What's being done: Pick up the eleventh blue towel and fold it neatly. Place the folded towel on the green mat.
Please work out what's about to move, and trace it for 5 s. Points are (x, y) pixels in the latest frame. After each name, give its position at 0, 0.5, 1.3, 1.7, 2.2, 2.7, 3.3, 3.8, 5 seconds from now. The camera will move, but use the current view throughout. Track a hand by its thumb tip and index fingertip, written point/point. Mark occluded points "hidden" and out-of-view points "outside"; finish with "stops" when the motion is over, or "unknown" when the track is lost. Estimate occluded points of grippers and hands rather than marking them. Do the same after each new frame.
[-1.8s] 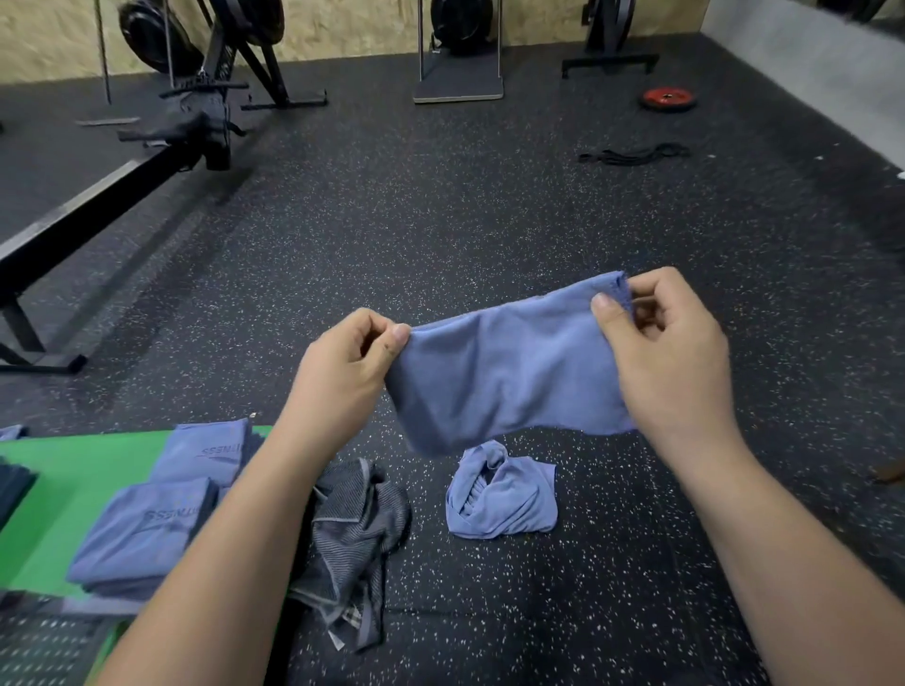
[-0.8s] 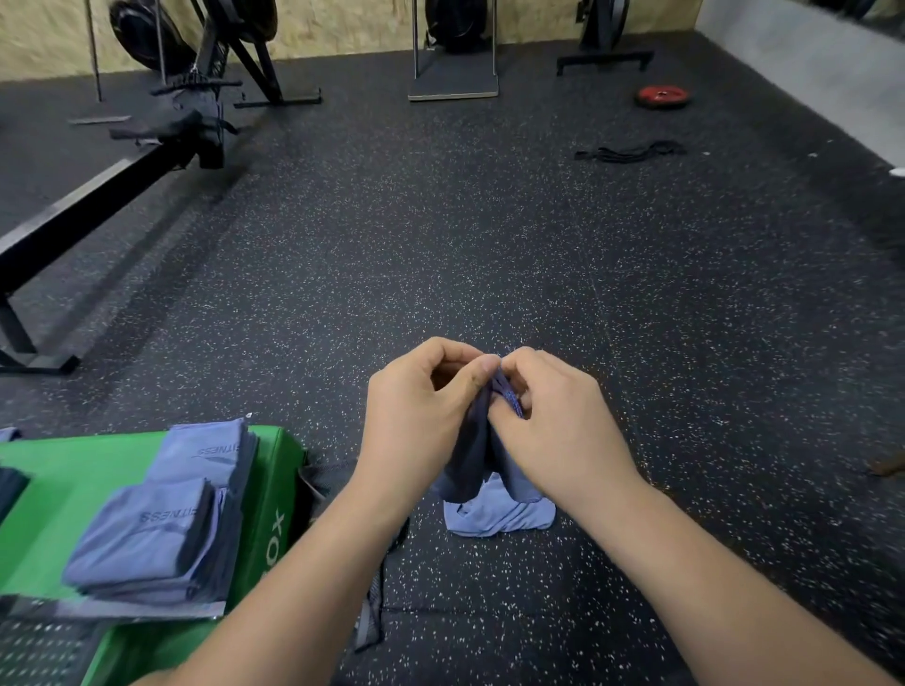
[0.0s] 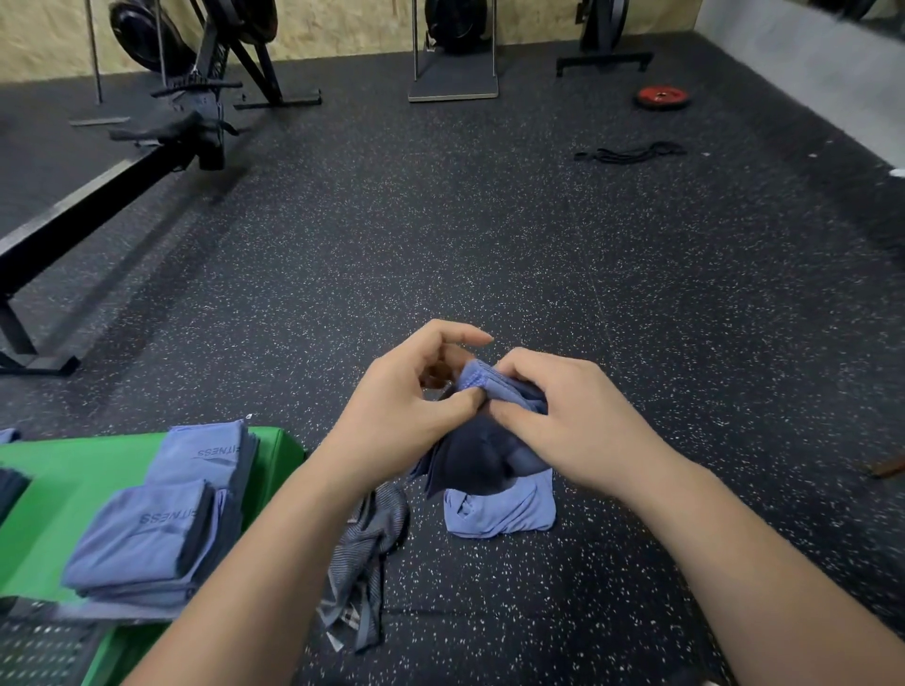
blue fitness towel: (484, 431) (522, 400) (537, 358) (553, 359) (555, 366) (521, 380) (452, 376) (306, 420) (172, 459)
left hand: (479, 394)/(487, 342) (494, 415)/(461, 401) (516, 410)/(464, 314) (525, 421)/(485, 347) (479, 442)/(492, 349) (473, 352)/(523, 386) (389, 336)/(390, 341) (237, 374)/(227, 383) (228, 422)/(222, 409)
right hand: (499, 407)/(501, 401) (542, 331)/(536, 344) (592, 290)/(590, 309) (609, 286)/(606, 304) (604, 289)/(604, 311) (533, 299)/(536, 315) (490, 309)/(495, 319) (314, 416)/(324, 391) (319, 447)/(314, 436)

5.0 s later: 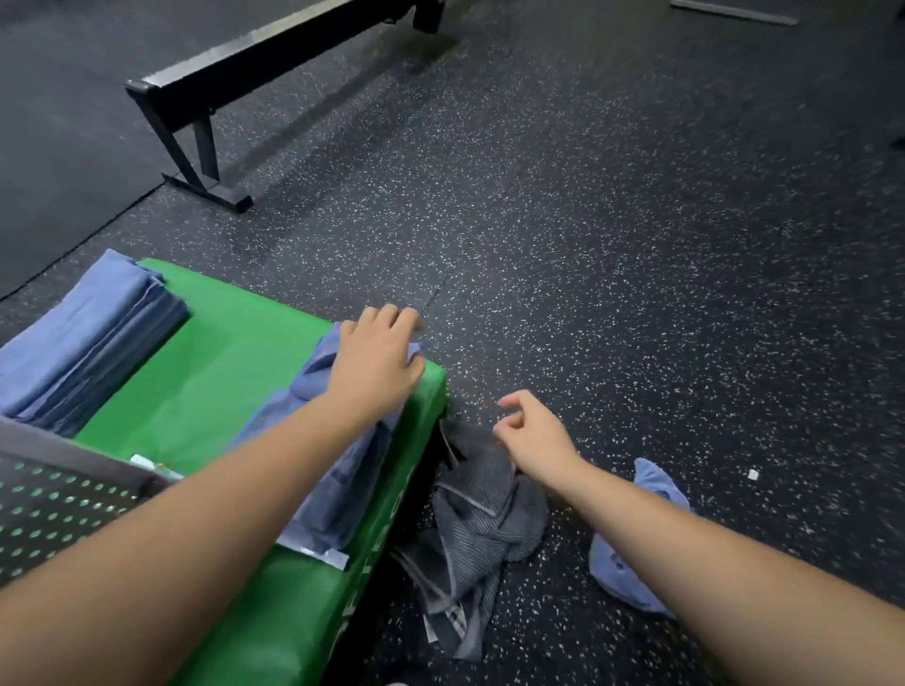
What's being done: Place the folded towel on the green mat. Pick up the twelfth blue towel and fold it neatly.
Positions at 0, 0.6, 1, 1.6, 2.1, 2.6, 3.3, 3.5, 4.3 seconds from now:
blue fitness towel: (328, 361) (347, 363) stops
blue fitness towel: (636, 545) (636, 545) (641, 545) (629, 549) (676, 539) (831, 571) outside outside outside
left hand: (413, 356)/(410, 336) (560, 507)/(562, 489) (567, 539)/(567, 507) (655, 554)/(644, 507) (717, 523)/(717, 515) outside outside outside outside
right hand: (501, 427)/(496, 409) (665, 554)/(663, 534) (648, 546)/(676, 518) (640, 535)/(644, 534) (763, 535)/(751, 520) outside outside outside unknown

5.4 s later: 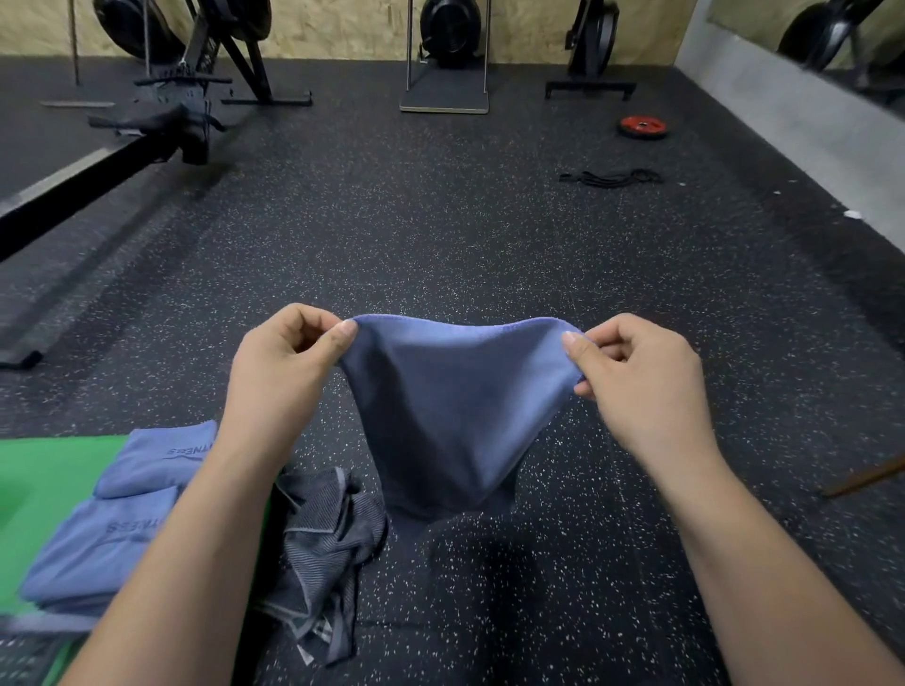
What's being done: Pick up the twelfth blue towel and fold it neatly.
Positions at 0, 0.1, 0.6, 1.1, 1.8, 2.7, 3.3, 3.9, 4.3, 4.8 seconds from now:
blue fitness towel: (452, 410) (454, 419) (462, 481) (465, 481) (473, 467) (449, 409) (463, 483) (520, 460) (528, 459) (524, 407)
left hand: (348, 324)/(342, 339) (368, 334)/(361, 348) (464, 376)/(460, 381) (462, 379)/(472, 349) (461, 385)/(475, 360) (379, 345)/(391, 335) (465, 390)/(475, 375) (485, 417)/(469, 410) (501, 435)/(494, 435) (459, 427)/(458, 425)
right hand: (573, 335)/(582, 357) (555, 347)/(563, 369) (492, 386)/(505, 385) (493, 390)/(494, 390) (480, 380)/(501, 391) (520, 361)/(533, 334) (470, 413)/(481, 395) (507, 368)/(521, 372) (517, 352)/(525, 361) (602, 287)/(603, 299)

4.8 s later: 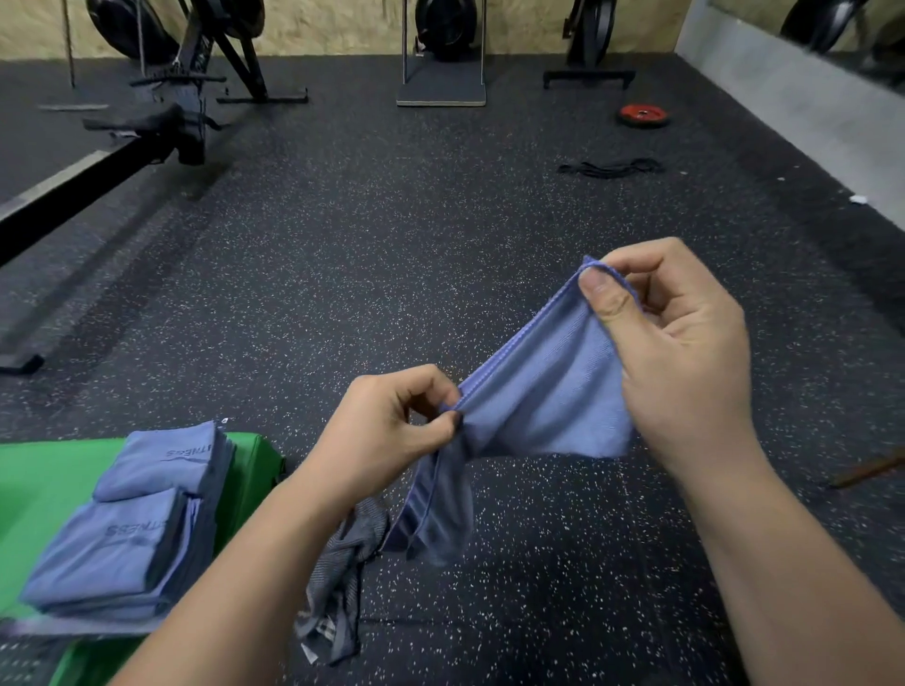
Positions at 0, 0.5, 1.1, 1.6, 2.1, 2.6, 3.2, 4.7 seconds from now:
blue fitness towel: (516, 403) (511, 423) (496, 480) (502, 452) (503, 446) (497, 378) (486, 375) (477, 382)
left hand: (452, 425)/(450, 423) (441, 400)/(439, 393) (469, 424)/(467, 411) (483, 417)/(475, 407) (491, 419)/(471, 415) (387, 395)/(381, 380) (325, 392)/(323, 394) (324, 342)/(316, 349)
right hand: (592, 278)/(594, 290) (549, 339)/(561, 326) (489, 419)/(501, 423) (499, 392)/(502, 400) (506, 375)/(510, 385) (582, 319)/(587, 330) (605, 318)/(612, 327) (595, 342)/(599, 350)

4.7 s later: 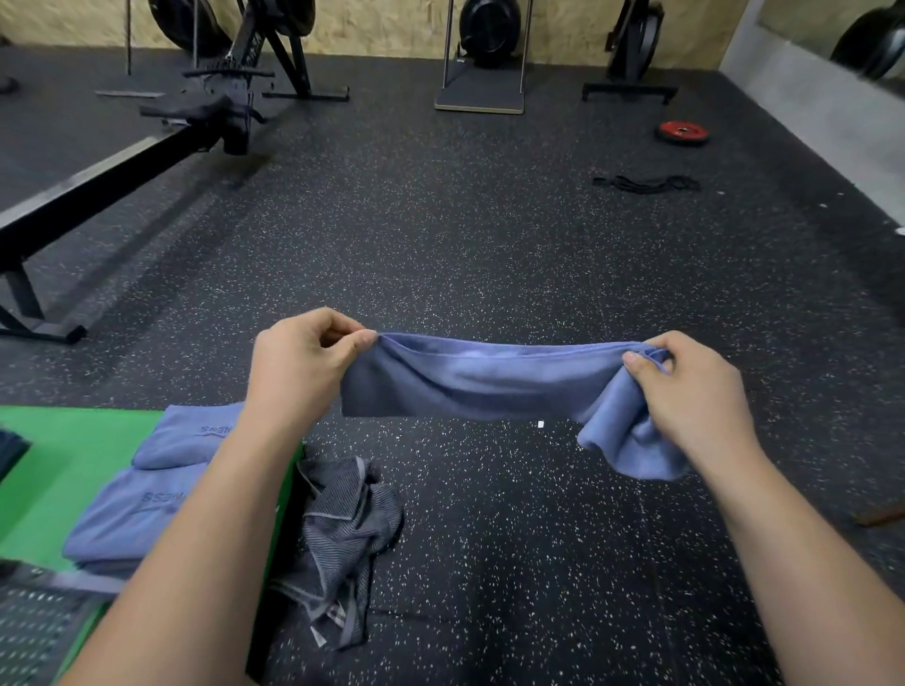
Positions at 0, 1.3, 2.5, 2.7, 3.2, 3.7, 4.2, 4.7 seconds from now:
blue fitness towel: (516, 385) (490, 490) (480, 440) (476, 449) (483, 457) (501, 450) (527, 414) (527, 442)
left hand: (371, 333)/(363, 340) (507, 390)/(490, 392) (489, 387)/(471, 354) (494, 395)/(474, 355) (483, 413)/(476, 356) (480, 403)/(474, 384) (549, 424)/(510, 401) (494, 401)/(458, 416)
right hand: (636, 355)/(639, 363) (512, 415)/(500, 375) (508, 401)/(515, 403) (502, 409)/(498, 401) (505, 408)/(503, 402) (522, 381)/(527, 379) (535, 368)/(539, 364) (555, 361)/(558, 356)

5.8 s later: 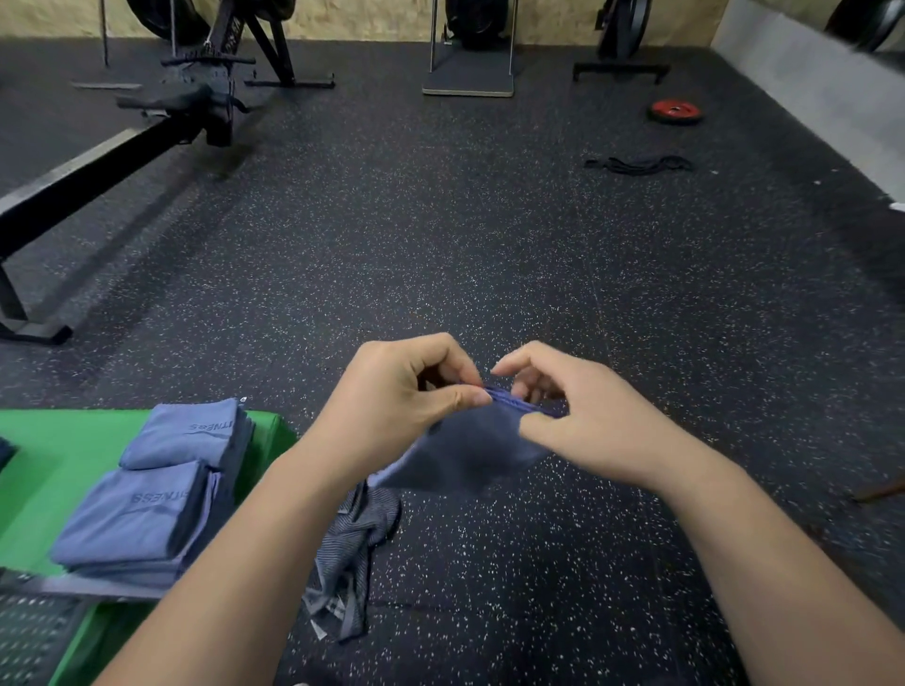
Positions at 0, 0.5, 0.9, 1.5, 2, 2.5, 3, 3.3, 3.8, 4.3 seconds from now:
blue fitness towel: (467, 446) (510, 463) (555, 387) (515, 366) (490, 428) (470, 421) (485, 442) (508, 407) (520, 381) (559, 390)
left hand: (485, 400)/(469, 392) (506, 423)/(498, 404) (474, 436)/(453, 430) (390, 329)/(385, 336) (469, 362)/(461, 362) (491, 383)/(482, 359) (491, 404)/(495, 359) (470, 420)/(463, 393) (497, 426)/(472, 335) (521, 417)/(481, 389)
right hand: (524, 422)/(498, 383) (499, 394)/(504, 395) (603, 315)/(609, 323) (634, 302)/(640, 305) (505, 375)/(518, 377) (504, 395)/(474, 371) (498, 416)/(494, 391) (527, 373)/(523, 363) (561, 319)/(569, 322) (573, 327)/(592, 325)

